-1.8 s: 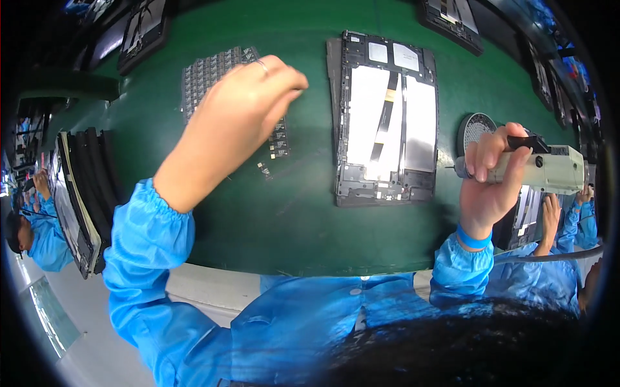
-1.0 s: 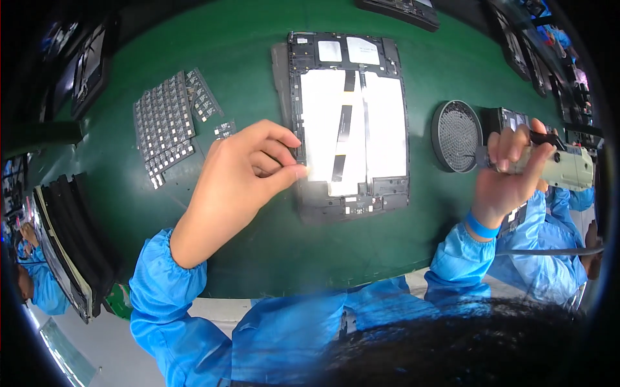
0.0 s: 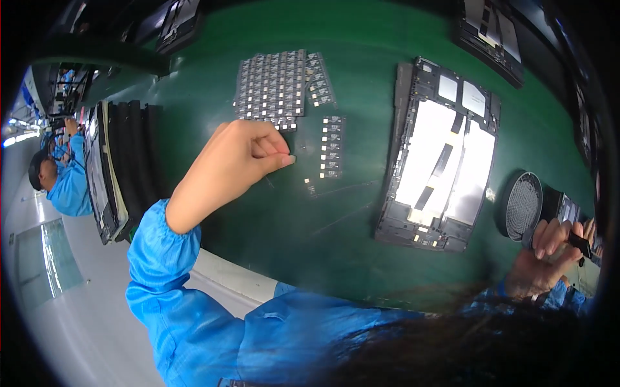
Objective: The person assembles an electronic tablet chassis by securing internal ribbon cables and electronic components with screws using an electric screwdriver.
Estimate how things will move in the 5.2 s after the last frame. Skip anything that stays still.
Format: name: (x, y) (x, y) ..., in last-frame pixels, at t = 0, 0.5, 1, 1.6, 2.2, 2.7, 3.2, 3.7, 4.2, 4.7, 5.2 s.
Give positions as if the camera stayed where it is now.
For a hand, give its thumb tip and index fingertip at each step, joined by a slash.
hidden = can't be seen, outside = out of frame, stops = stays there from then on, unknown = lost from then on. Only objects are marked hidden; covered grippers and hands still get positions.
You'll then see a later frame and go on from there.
electric screwdriver: (579, 266) (577, 264) (570, 266) (568, 269) (569, 249) (568, 237) (565, 238) (540, 218) (504, 188) (510, 194) (492, 184)
small black circuit board: hidden hidden hidden (403, 187) (371, 170) (371, 173) (375, 173) (390, 174) (387, 175) (393, 179) (392, 180)
left hand: (284, 163)/(277, 153) (278, 146)/(281, 131) (356, 172)/(359, 166) (391, 190)/(393, 181) (373, 174)/(366, 160) (369, 177)/(362, 163) (373, 176)/(367, 165) (391, 184)/(376, 169) (385, 182)/(380, 167) (389, 184)/(382, 176) (384, 187)/(377, 170)
right hand: (575, 254)/(572, 221) (576, 264)/(581, 216) (570, 263)/(569, 219) (573, 264)/(572, 220) (559, 225)/(563, 206) (551, 212)/(554, 197) (549, 211)/(550, 193) (538, 202)/(530, 157) (507, 173)/(494, 126) (523, 180)/(505, 130) (491, 166)/(471, 123)

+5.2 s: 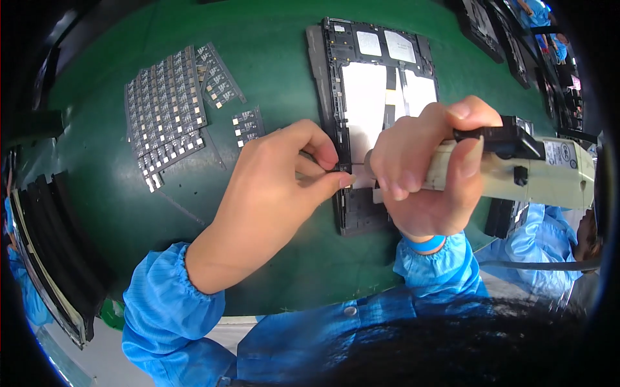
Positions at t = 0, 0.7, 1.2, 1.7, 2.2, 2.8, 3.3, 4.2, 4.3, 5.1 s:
electric screwdriver: (494, 172) (479, 163) (489, 160) (550, 183) (544, 166) (554, 169) (489, 198) (466, 188) (456, 182) (563, 204)
open tablet chassis: (378, 118) (378, 118) (378, 118) (378, 118) (378, 118) (378, 118) (378, 118) (378, 118) (378, 118) (401, 117)
left hand: (338, 180)/(322, 162) (338, 178)/(320, 159) (339, 177)/(323, 155) (323, 177)/(307, 160) (312, 178)/(301, 159) (325, 166)/(308, 158) (334, 166)/(315, 159) (327, 166)/(318, 154) (328, 168)/(317, 151) (341, 203)/(310, 147)
right hand: (489, 149)/(455, 94) (436, 140)/(414, 97) (367, 148)/(379, 113) (541, 158)/(542, 145) (520, 137)/(523, 129) (541, 146)/(539, 117) (450, 184)/(442, 140) (363, 166)/(379, 141) (334, 167)/(354, 154) (556, 184)/(560, 168)

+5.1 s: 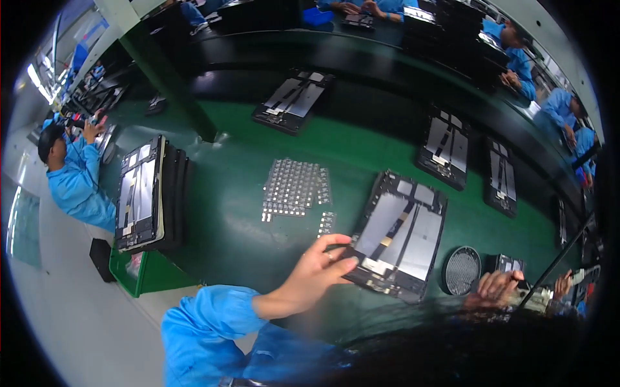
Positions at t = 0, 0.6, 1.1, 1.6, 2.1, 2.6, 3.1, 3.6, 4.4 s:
electric screwdriver: (521, 298) (524, 291) (518, 292) (512, 281) (507, 280) (513, 272) (510, 277) (479, 268) (462, 262)
open tablet chassis: (397, 235) (377, 125) stops
open tablet chassis: (294, 101) (278, 96) (277, 92) (396, 234) stops
small black circuit board: hidden (301, 258) (301, 258) (301, 258) (301, 258) (301, 258) (302, 248) (328, 251) (374, 255)
left hand: (354, 257)/(351, 235) (266, 129)/(264, 100) (237, 104)/(245, 103) (359, 261)/(347, 228) (358, 271)/(370, 240) (297, 260)/(293, 245) (298, 251)/(297, 244) (307, 245)/(303, 236) (366, 259)/(367, 253)
right hand: (514, 285)/(516, 271) (519, 283)/(519, 268) (506, 278)/(509, 267) (496, 268)/(498, 258) (495, 271)/(493, 262) (510, 262)/(507, 249) (509, 267)/(507, 251) (466, 252)/(460, 236) (449, 246)/(442, 234)

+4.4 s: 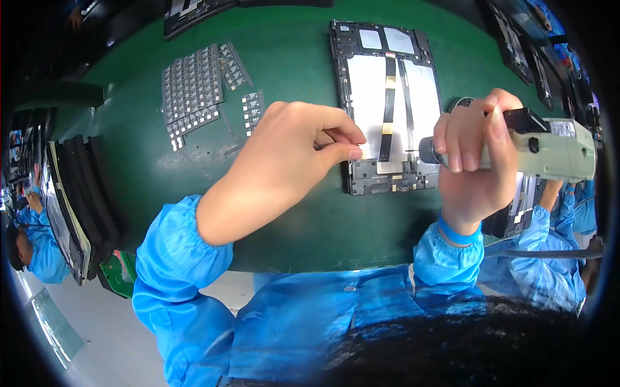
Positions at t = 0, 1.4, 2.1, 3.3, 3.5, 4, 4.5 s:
electric screwdriver: (528, 150) (504, 141) (477, 133) (449, 97) (555, 167) (538, 145) (537, 145)
left hand: (349, 155)/(347, 145) (354, 151)/(349, 143) (350, 156)/(338, 136) (343, 152)/(332, 130) stops
right hand: (499, 116)/(481, 94) (490, 115)/(459, 83) (438, 102)/(417, 75) (361, 95)/(376, 89) (526, 135)/(520, 114) (512, 116)/(514, 110) (516, 116)/(510, 114)

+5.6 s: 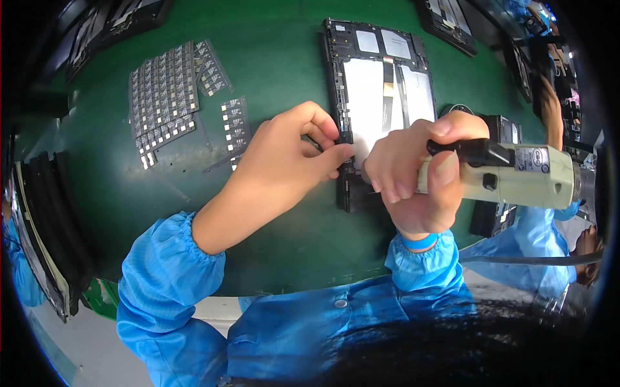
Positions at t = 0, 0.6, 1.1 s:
electric screwdriver: (487, 175) (477, 168) (455, 156)
left hand: (348, 151)/(331, 142) (347, 152)/(332, 143) (352, 192)/(346, 141)
right hand: (420, 153)/(428, 127) (415, 149)/(416, 122) (390, 153)/(404, 136)

